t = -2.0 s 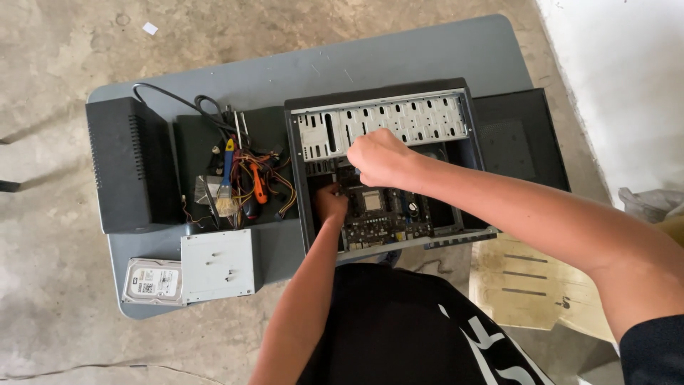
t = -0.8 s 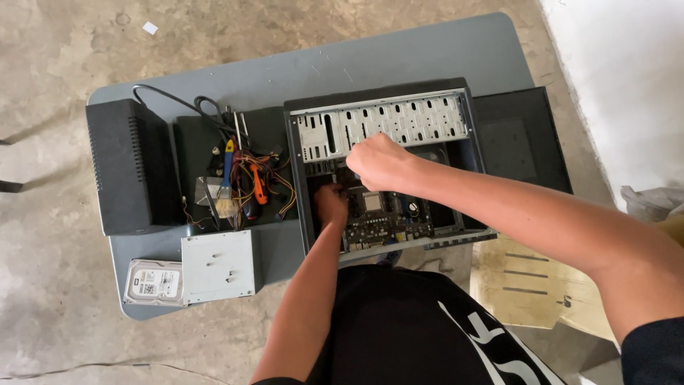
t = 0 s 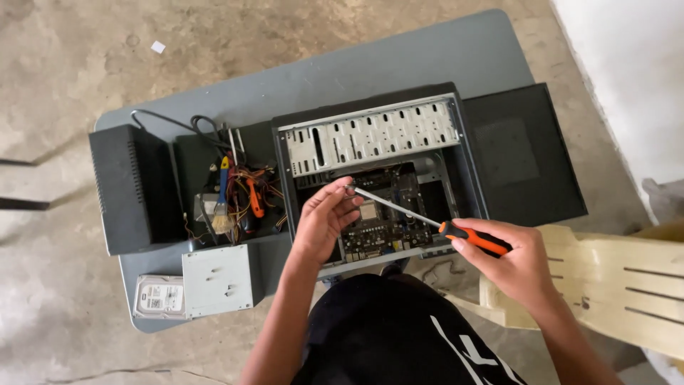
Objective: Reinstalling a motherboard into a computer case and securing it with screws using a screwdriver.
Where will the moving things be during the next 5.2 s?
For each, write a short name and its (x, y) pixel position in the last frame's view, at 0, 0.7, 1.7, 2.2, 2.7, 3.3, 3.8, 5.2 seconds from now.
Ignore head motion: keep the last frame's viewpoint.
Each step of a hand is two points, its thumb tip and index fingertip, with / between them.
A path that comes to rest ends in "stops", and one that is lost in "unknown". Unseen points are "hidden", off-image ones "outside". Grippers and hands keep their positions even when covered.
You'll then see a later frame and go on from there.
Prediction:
long screwdriver with orange and black handle: (445, 228) (457, 234) (406, 186) (353, 175) (345, 178) hidden hidden (344, 178)
left hand: (340, 191)/(348, 180) (351, 184)/(359, 184) (347, 209)/(328, 187) (343, 205)/(338, 189) (344, 205)/(342, 193) (342, 210)/(342, 201) (349, 196)/(343, 182) (354, 190)/(346, 175)
right hand: (450, 245)/(453, 222) (462, 247)/(461, 228) (406, 198)/(406, 184) (362, 175)/(371, 178) (358, 172)/(363, 178) (347, 172)/(352, 183) (355, 189)/(347, 164) (338, 184)/(351, 179)

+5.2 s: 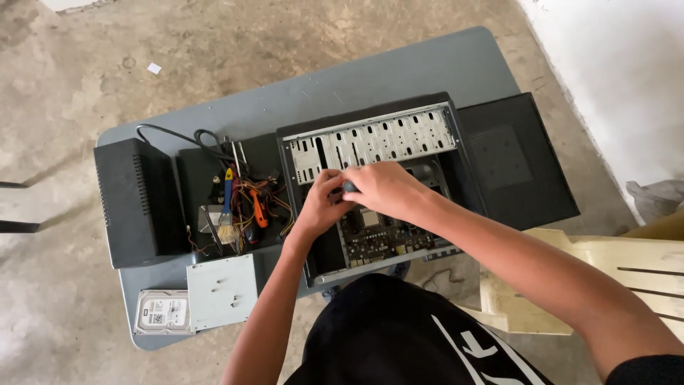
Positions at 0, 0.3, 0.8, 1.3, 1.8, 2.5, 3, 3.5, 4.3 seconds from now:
long screwdriver with orange and black handle: (349, 188) (353, 188) (341, 193) (340, 191) (335, 188) outside (465, 155) (512, 150) (547, 232)
left hand: (359, 199)/(350, 186) (362, 198)/(356, 179) (362, 199)/(353, 179) (358, 198)/(351, 181) (343, 196)/(335, 176) (349, 233)/(332, 228) (348, 228)/(339, 224) (397, 215)/(393, 211) (457, 220)/(457, 216)
right hand: (344, 193)/(356, 189) (356, 196)/(356, 185) (337, 185)/(366, 192) (337, 188)/(361, 184) (340, 199)/(349, 191) outside (459, 158)/(466, 161) (494, 150)/(494, 150) (520, 229)/(525, 197)

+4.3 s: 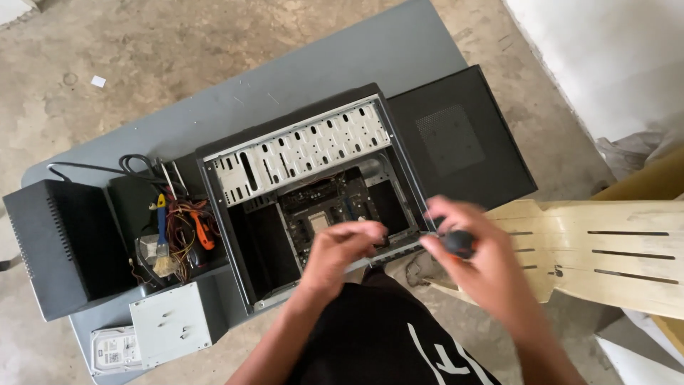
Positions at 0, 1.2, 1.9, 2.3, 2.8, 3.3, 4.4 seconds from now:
long screwdriver with orange and black handle: (456, 243) (421, 224) (402, 220) (429, 224) (424, 226) (441, 220) (395, 232)
small metal screw: hidden (309, 194) (302, 188) (337, 192) (335, 189) (361, 205) hidden
left hand: (374, 234)/(376, 228) (301, 197)/(304, 182) (293, 191)/(299, 179) (331, 196)/(334, 183) (329, 192)/(334, 182) (340, 231)/(347, 220) (355, 250)/(377, 239)
right hand: (429, 242)/(434, 205) (449, 226)/(428, 211) (428, 216)/(405, 214) (454, 221)/(433, 215) (447, 223)/(427, 217) (456, 216)/(444, 211) (382, 235)/(382, 232)

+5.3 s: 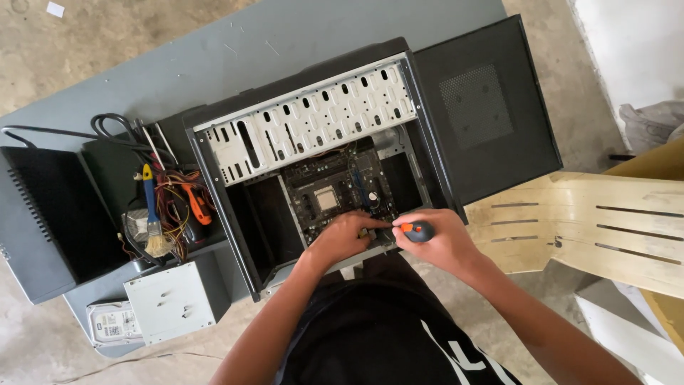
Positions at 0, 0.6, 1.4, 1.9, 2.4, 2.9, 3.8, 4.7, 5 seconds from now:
long screwdriver with orange and black handle: (410, 228) (404, 230) (395, 241) (394, 239) (400, 237) (394, 243) (666, 163) (485, 141) (508, 238)
left hand: (369, 237)/(386, 226) (400, 242)/(403, 227) (403, 244)/(396, 236) (406, 250)/(400, 238) (406, 249)/(398, 238) (401, 252)/(392, 242) (371, 235)/(372, 227) (336, 239)/(336, 229) (421, 230)/(424, 218)
right hand: (394, 231)/(398, 228) (406, 236)/(400, 217) (402, 259)/(403, 243) (401, 255)/(417, 243) (411, 251)/(416, 234) (404, 252)/(412, 249) outside (437, 103)/(439, 101) (467, 215)/(470, 213)

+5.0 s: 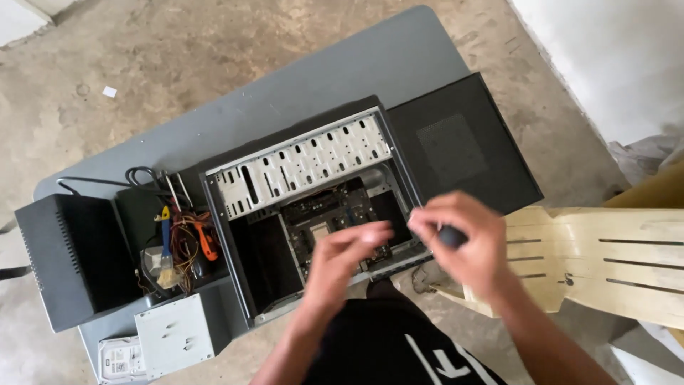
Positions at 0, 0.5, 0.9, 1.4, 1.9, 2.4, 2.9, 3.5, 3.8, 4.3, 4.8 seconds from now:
long screwdriver with orange and black handle: (450, 236) (420, 258) (448, 243) (449, 251) (450, 245) (444, 233) (423, 246) (418, 250) (408, 247) (417, 247) (408, 255)
small metal screw: hidden hidden (324, 229) (322, 217) (330, 218) (370, 219) hidden hidden hidden hidden hidden
left hand: (378, 235)/(385, 228) (377, 237)/(382, 236) (320, 219)/(321, 228) (315, 217)/(322, 222) (318, 217)/(327, 215) (362, 255)/(350, 224) (388, 278)/(400, 240) (388, 280)/(401, 248) (405, 268)/(407, 243) (416, 265)/(414, 245) (417, 265)/(411, 251)
right hand: (416, 220)/(415, 217) (379, 248)/(390, 228) (519, 246)/(492, 237) (494, 257)/(487, 251) (489, 243)/(480, 249) (469, 233)/(470, 230) (412, 246)/(415, 242) (406, 251)/(410, 245) (394, 252)/(405, 246) (402, 259)/(417, 238) (411, 272)/(406, 249)

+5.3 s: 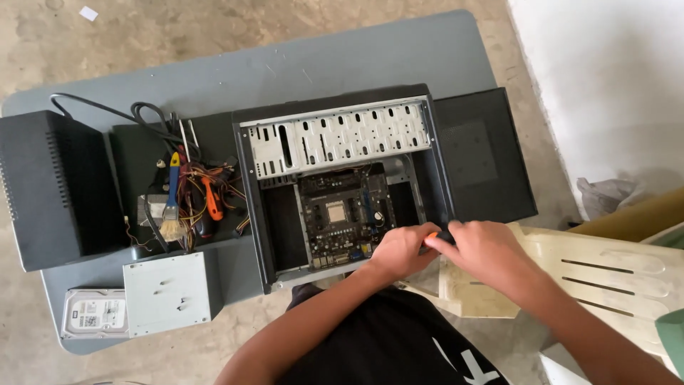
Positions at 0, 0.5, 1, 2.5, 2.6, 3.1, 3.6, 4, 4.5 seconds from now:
long screwdriver with orange and black handle: (440, 236) (434, 238) (434, 237) (341, 244) (340, 243) (339, 238) (322, 227) (314, 258) (320, 253)
left hand: (435, 253)/(435, 237) (432, 252)/(432, 240) (432, 253)/(433, 240) (307, 247)/(304, 245) (309, 248)/(304, 246) (313, 250)/(306, 246) (306, 237)/(322, 222) (323, 265)/(318, 260) (331, 263)/(324, 255)
right hand: (436, 246)/(458, 246) (443, 253)/(447, 239) (442, 253)/(452, 244) (342, 254)/(344, 239) (340, 255)/(343, 240) (336, 251)/(339, 239) (318, 239)/(347, 250) (321, 263)/(325, 254) (326, 258)/(343, 256)

